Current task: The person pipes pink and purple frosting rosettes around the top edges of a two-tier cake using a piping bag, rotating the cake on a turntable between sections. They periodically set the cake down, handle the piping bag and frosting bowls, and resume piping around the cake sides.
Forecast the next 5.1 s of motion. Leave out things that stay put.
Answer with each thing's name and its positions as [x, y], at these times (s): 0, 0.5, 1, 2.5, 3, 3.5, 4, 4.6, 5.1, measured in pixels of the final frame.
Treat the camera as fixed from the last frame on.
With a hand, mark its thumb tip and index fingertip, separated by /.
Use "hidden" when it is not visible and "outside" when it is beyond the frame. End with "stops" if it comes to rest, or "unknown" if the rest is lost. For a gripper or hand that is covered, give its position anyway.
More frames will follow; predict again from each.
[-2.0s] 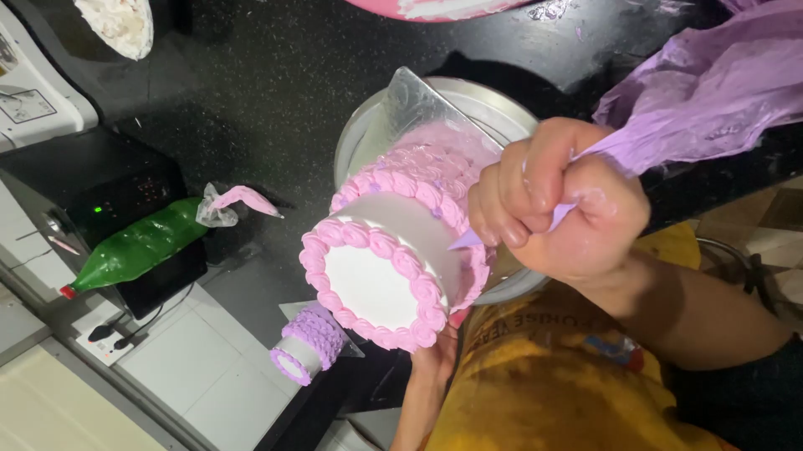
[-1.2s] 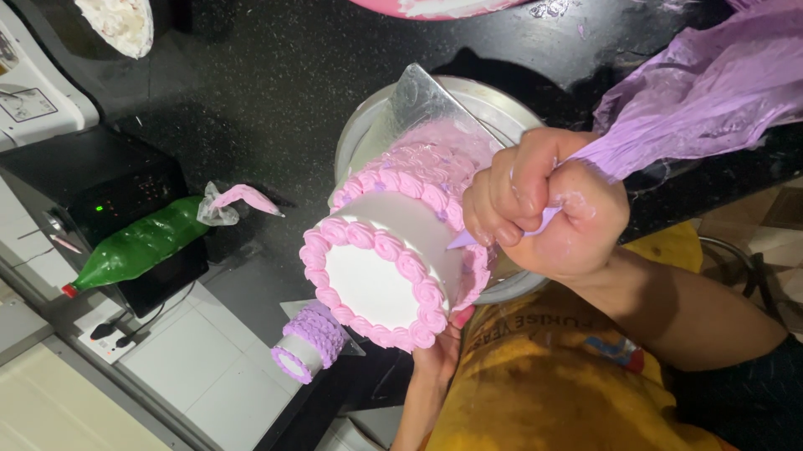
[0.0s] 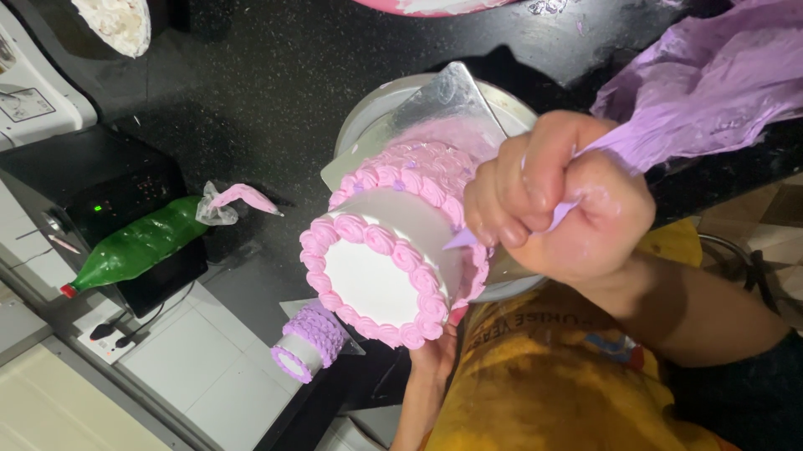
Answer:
purple frosting piping bag: [652, 133] [634, 132] [642, 130] [645, 129] [640, 126] [651, 137] [660, 144] [654, 124] [648, 126]
right hand: [560, 183]/[559, 214] [546, 181]/[545, 208] [554, 178]/[553, 206] [557, 178]/[557, 204] [552, 177]/[549, 199] [564, 192]/[560, 219] [565, 204]/[565, 232] [566, 168]/[561, 196] [562, 175]/[558, 200]

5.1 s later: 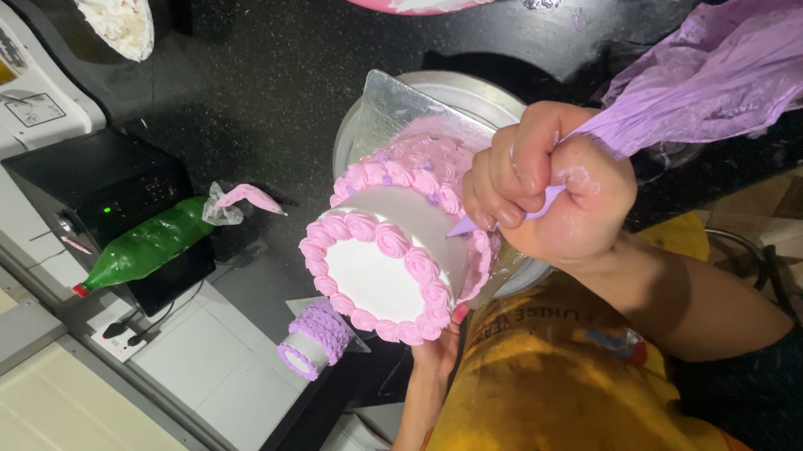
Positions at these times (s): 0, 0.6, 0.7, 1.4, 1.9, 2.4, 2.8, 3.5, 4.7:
purple frosting piping bag: [637, 119] [656, 134] [655, 136] [646, 118] [643, 119] [666, 125] [655, 132] [653, 118] [657, 133]
left hand: [421, 300]/[442, 282] [428, 303]/[436, 279] [427, 302]/[436, 280] [420, 300]/[432, 278] [415, 300]/[426, 277] [413, 297]/[427, 275] [423, 302]/[432, 282] stops
right hand: [552, 170]/[548, 196] [562, 191]/[557, 209] [560, 194]/[555, 219] [558, 167]/[554, 193] [556, 169]/[552, 196] [575, 182]/[570, 200] [561, 194]/[556, 214] [562, 173]/[559, 197] [565, 193]/[562, 221]

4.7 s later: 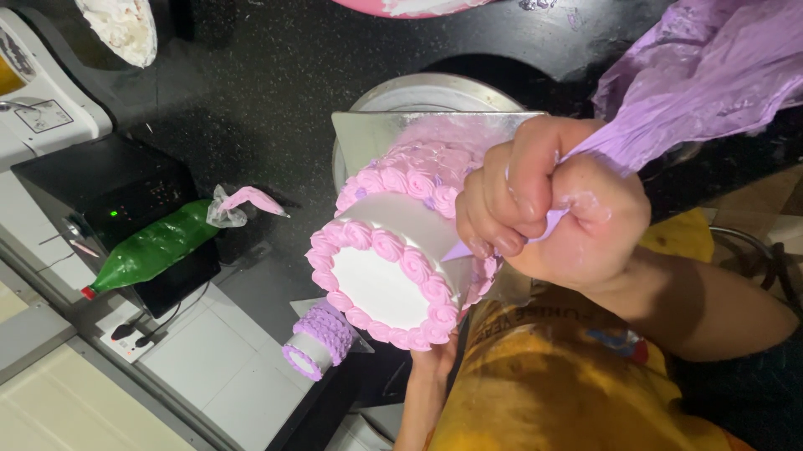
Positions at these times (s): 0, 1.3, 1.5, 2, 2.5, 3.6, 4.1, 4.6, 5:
purple frosting piping bag: [642, 133] [634, 122] [636, 120] [640, 134] [639, 132] [641, 119] [633, 137] [636, 131] [626, 118]
right hand: [553, 193]/[550, 221] [549, 179]/[545, 203] [551, 177]/[548, 199] [548, 198]/[549, 223] [553, 194]/[550, 219] [553, 174]/[550, 199] [543, 202]/[544, 226] [546, 193]/[546, 218] [540, 172]/[536, 197]

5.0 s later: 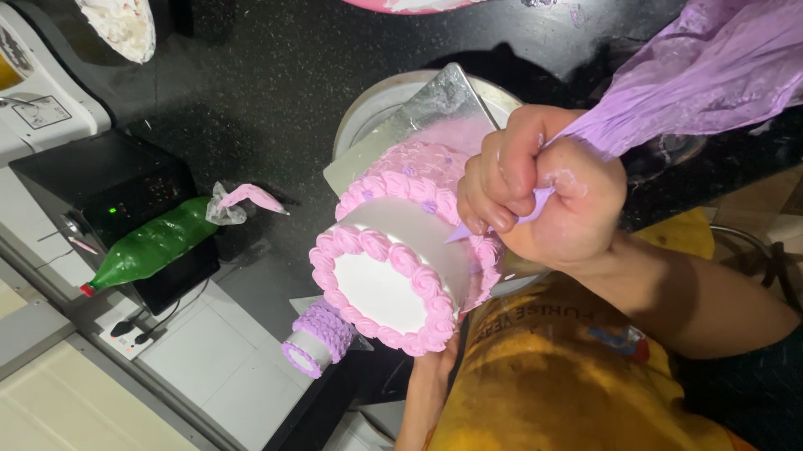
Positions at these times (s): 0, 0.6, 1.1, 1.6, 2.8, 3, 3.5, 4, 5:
purple frosting piping bag: [629, 118] [630, 119] [631, 135] [628, 137] [633, 115] [632, 124] [621, 134] [628, 124] [617, 115]
right hand: [541, 172]/[537, 197] [544, 174]/[537, 197] [537, 201]/[538, 223] [531, 202]/[535, 228] [544, 173]/[538, 193] [538, 185]/[535, 208] [527, 196]/[526, 223] [534, 184]/[534, 212] [527, 173]/[525, 195]

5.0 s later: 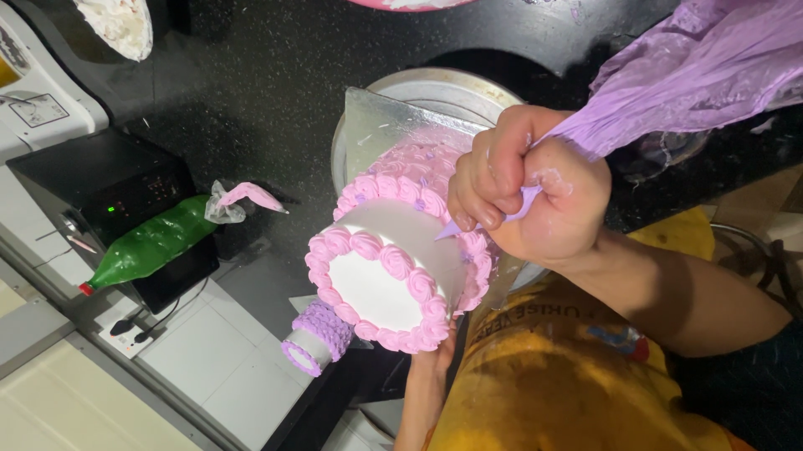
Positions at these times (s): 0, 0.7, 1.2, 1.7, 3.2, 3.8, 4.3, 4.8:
purple frosting piping bag: [617, 115] [628, 144] [624, 149] [644, 136] [620, 114] [612, 117] [616, 118] [601, 125]
right hand: [527, 173]/[524, 196] [539, 206]/[537, 227] [535, 214]/[536, 238] [552, 195]/[551, 225] [526, 173]/[523, 196] [521, 178]/[518, 196] [522, 180]/[522, 207] [504, 194]/[508, 221]

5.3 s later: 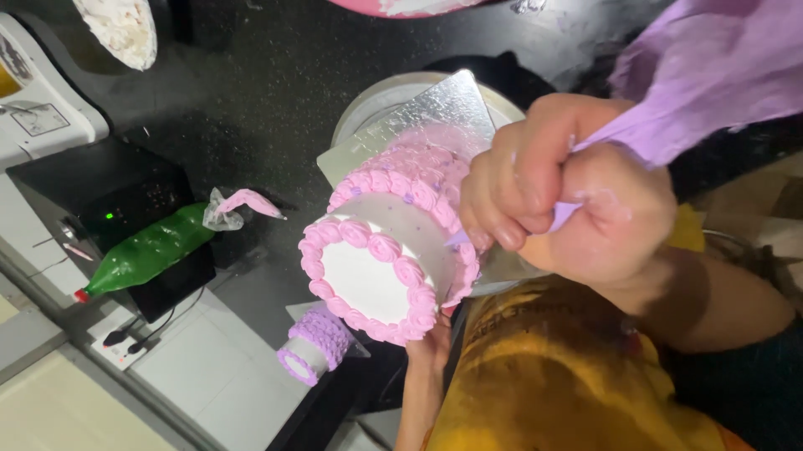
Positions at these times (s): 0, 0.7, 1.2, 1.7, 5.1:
purple frosting piping bag: [668, 123] outside [799, 269] outside hidden
pink two-tier cake on silver board: [398, 229] [447, 170] [453, 139] [458, 113] [430, 432]
round metal cake turntable: [439, 184] [448, 172] [454, 148] [459, 128] hidden
left hand: [416, 299]/[421, 280] [403, 271]/[420, 248] unknown
right hand: [557, 186]/[556, 207] [681, 216]/[664, 221] [594, 234]/[584, 232] [640, 206]/[626, 194] unknown

